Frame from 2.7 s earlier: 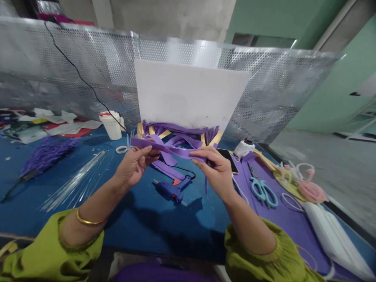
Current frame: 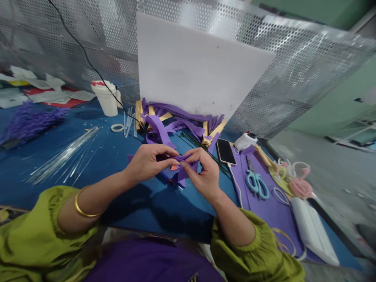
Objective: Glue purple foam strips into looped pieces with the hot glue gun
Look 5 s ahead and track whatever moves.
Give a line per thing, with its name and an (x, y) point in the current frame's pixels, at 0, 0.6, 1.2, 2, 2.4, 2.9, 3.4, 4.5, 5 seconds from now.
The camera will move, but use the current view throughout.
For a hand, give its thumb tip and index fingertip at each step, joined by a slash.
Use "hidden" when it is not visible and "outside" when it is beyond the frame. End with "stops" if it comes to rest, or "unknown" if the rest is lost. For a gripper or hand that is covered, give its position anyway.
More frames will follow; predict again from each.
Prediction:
left hand: (178, 160)/(178, 159) (150, 125)/(146, 144) (169, 150)/(167, 153) (168, 146)/(168, 149) (172, 154)/(172, 152) (175, 157)/(174, 160) (180, 163)/(180, 161) (180, 163)/(178, 165) (177, 161)/(177, 162)
right hand: (182, 161)/(186, 166) (184, 160)/(189, 165) (189, 158)/(193, 162) (198, 157)/(202, 162) (195, 159)/(199, 163) (190, 162)/(194, 167) (186, 165)/(190, 170) (183, 167)/(185, 171) (189, 162)/(193, 166)

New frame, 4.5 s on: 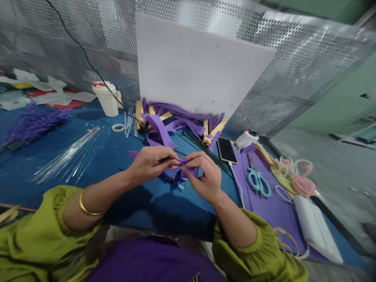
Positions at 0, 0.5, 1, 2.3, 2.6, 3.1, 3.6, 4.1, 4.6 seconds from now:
purple foam strip: (182, 162) (182, 158) (185, 152) (185, 156) (184, 159) (181, 163) (182, 162) (182, 161) (187, 149)
left hand: (180, 162)/(178, 163) (177, 160)/(177, 161) (172, 155)/(172, 156) (177, 159)/(176, 155) (182, 163)/(182, 157) (180, 157)/(176, 163) (182, 163)/(178, 160) (178, 160)/(177, 164) (169, 154)/(166, 157)
right hand: (183, 166)/(185, 169) (189, 160)/(192, 164) (203, 151)/(206, 154) (197, 157)/(201, 161) (192, 160)/(195, 164) (184, 166)/(187, 170) (186, 165)/(188, 168) (189, 161)/(192, 166) (210, 148)/(213, 152)

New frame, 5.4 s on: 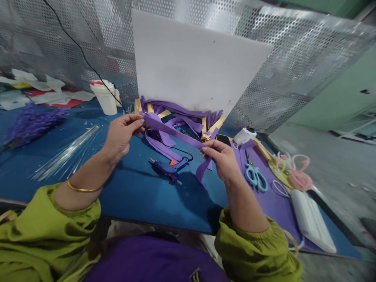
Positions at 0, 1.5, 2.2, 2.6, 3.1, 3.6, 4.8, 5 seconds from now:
purple foam strip: (175, 133) (153, 141) (161, 138) (163, 140) (163, 140) (161, 136) (160, 132) (158, 131)
blue hot glue gun: (167, 170) (171, 170) (187, 150) (183, 150) (181, 150) stops
left hand: (146, 121)/(144, 121) (153, 127)/(155, 127) (156, 129)/(157, 132) (163, 134)/(163, 137) (163, 135)/(163, 138) (163, 131)/(161, 136) (161, 131)/(160, 133) (160, 129)/(158, 132)
right hand: (202, 147)/(204, 148) (181, 168)/(169, 161) (184, 157)/(181, 155) (179, 161)/(179, 159) (177, 161)/(179, 160) (177, 161)/(183, 164) (178, 160)/(186, 166) (177, 160)/(186, 166)

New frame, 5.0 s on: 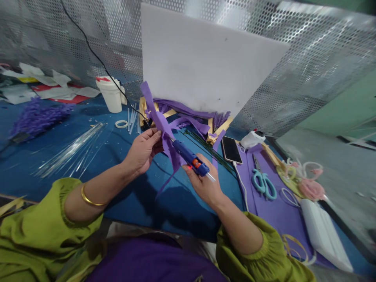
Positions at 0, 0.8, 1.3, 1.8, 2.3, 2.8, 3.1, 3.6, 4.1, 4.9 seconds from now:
purple foam strip: (164, 132) (161, 130) (157, 130) (155, 130) (152, 129) (149, 128) (146, 126) (151, 120) (165, 131) (175, 142)
blue hot glue gun: (190, 157) (188, 158) (187, 160) (185, 160) (184, 162) (184, 160) (196, 153) (173, 170) stops
left hand: (166, 130)/(164, 133) (161, 126)/(160, 127) (157, 123)/(156, 124) (154, 121)/(153, 122) (151, 120)/(150, 121) (148, 119)/(148, 120) (145, 116)/(144, 117) (151, 118)/(148, 117) (166, 130)/(162, 128) (174, 141)/(169, 139)
right hand: (183, 163)/(192, 171) (183, 165)/(194, 173) (181, 166)/(192, 173) (181, 167)/(191, 174) (179, 169)/(191, 175) (180, 167)/(188, 172) (188, 162)/(186, 162) (187, 177)/(175, 165) (179, 173)/(177, 151) (191, 158)/(199, 156)

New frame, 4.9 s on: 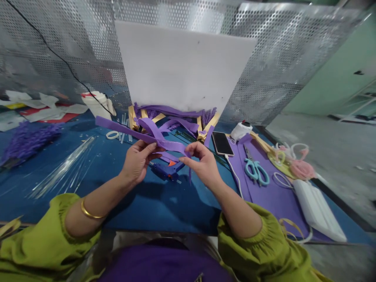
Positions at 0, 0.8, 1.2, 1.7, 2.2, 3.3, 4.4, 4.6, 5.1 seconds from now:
purple foam strip: (162, 144) (165, 146) (167, 147) (169, 155) (173, 159) (175, 160) (173, 162) stops
left hand: (159, 143)/(156, 142) (163, 147)/(158, 147) (171, 161)/(166, 163) (167, 161)/(170, 159) (170, 166)/(173, 163) stops
right hand: (179, 157)/(187, 154) (186, 153)/(184, 154) (189, 151)/(188, 154) (183, 157)/(185, 159) (185, 153)/(190, 159) (182, 156)/(188, 161) (177, 163)/(181, 168) stops

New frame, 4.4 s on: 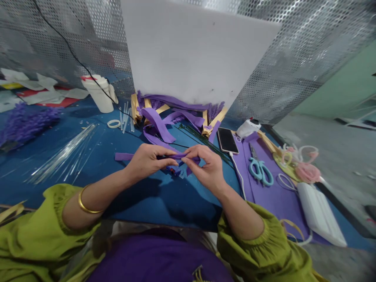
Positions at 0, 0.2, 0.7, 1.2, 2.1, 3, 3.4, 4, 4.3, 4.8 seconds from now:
purple foam strip: (177, 157) (178, 157) (178, 158) (178, 155) (178, 156) (177, 156) (177, 158) (175, 141) (177, 127) (171, 127)
left hand: (177, 160)/(178, 159) (175, 158)/(176, 160) (177, 159)/(178, 160) (176, 157)/(176, 160) (175, 157)/(175, 160) (175, 157)/(175, 161) (174, 157)/(170, 162) (151, 134)/(149, 135) (147, 112)/(149, 118) (174, 119)/(173, 121)
right hand: (182, 158)/(186, 164) (181, 159)/(185, 163) (180, 160)/(184, 165) (182, 157)/(186, 152) (183, 154)/(183, 157) (181, 156)/(181, 158) (184, 154)/(185, 160) (202, 142)/(202, 149) (202, 140)/(201, 147) (175, 130)/(177, 136)

